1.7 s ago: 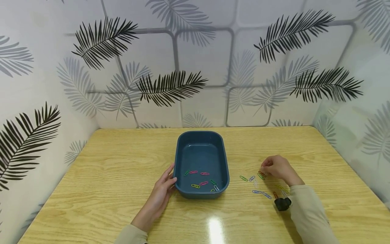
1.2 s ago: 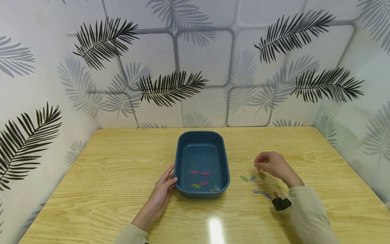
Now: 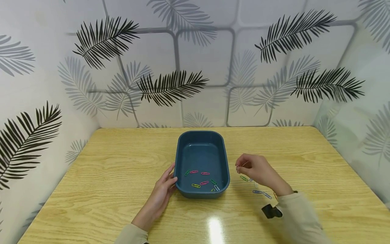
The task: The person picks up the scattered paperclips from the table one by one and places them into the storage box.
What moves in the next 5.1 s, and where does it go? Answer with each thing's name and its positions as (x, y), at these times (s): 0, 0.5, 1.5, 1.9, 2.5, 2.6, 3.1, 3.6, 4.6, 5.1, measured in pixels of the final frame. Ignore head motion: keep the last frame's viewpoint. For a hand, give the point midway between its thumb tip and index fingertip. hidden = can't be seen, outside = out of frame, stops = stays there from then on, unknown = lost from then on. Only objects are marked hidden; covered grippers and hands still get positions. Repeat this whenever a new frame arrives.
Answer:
white paperclip: (237, 169) (229, 174) (225, 174) (218, 183) stops
right hand: (235, 165) (228, 169) (224, 167) (225, 166) (238, 158) (243, 155) (260, 156) (279, 176) (273, 182) (270, 177)

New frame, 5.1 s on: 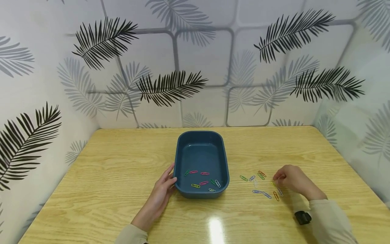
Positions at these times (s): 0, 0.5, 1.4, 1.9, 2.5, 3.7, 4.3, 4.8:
yellow paperclip: (274, 182) (271, 181) (268, 178) (264, 172) (262, 172) (233, 157) (223, 160) (221, 160)
right hand: (270, 177) (266, 175) (263, 172) (260, 167) (258, 166) (231, 153) (222, 153) (220, 154)

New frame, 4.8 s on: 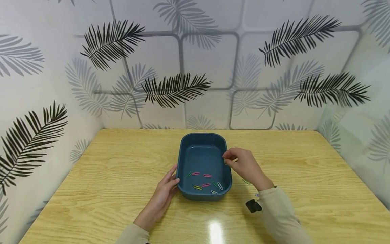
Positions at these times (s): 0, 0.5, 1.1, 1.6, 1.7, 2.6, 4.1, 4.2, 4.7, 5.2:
yellow paperclip: (225, 162) (207, 172) stops
white paperclip: (283, 196) (283, 196) (283, 196) (283, 196) (283, 196) (283, 196) (276, 195) (276, 195) (276, 191) (273, 185)
right hand: (223, 157) (224, 155) (223, 156) (236, 161) (240, 163) (275, 184) (270, 191) (270, 191) (270, 188) (268, 179)

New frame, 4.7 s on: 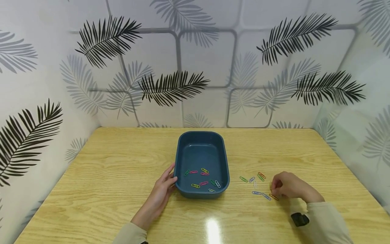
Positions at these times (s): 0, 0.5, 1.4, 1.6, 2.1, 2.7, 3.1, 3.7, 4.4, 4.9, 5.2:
white paperclip: (272, 189) (270, 183) (253, 163) (246, 157) (229, 155) (225, 157) (223, 158) (214, 177) stops
right hand: (267, 186) (265, 177) (249, 156) (242, 152) (227, 150) (223, 151) (221, 152) (221, 150) (222, 153) (238, 159) (253, 161)

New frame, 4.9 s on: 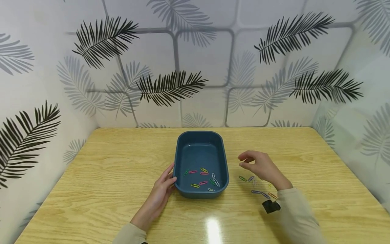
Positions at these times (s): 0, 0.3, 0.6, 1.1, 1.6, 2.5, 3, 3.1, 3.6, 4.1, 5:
yellow paperclip: (270, 186) (270, 186) (270, 186) (270, 186) (269, 183) (267, 179) (265, 175) (263, 172) (251, 170) (236, 169) (225, 176)
right hand: (237, 158) (252, 160) (261, 167) (263, 178) (263, 178) (263, 172) (260, 169) (258, 167) (247, 161) (234, 163) (222, 169)

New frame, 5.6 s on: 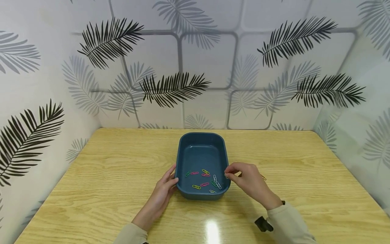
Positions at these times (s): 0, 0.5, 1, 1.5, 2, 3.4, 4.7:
yellow paperclip: (220, 185) (215, 191) stops
red paperclip: hidden hidden hidden hidden hidden (259, 175) (248, 166)

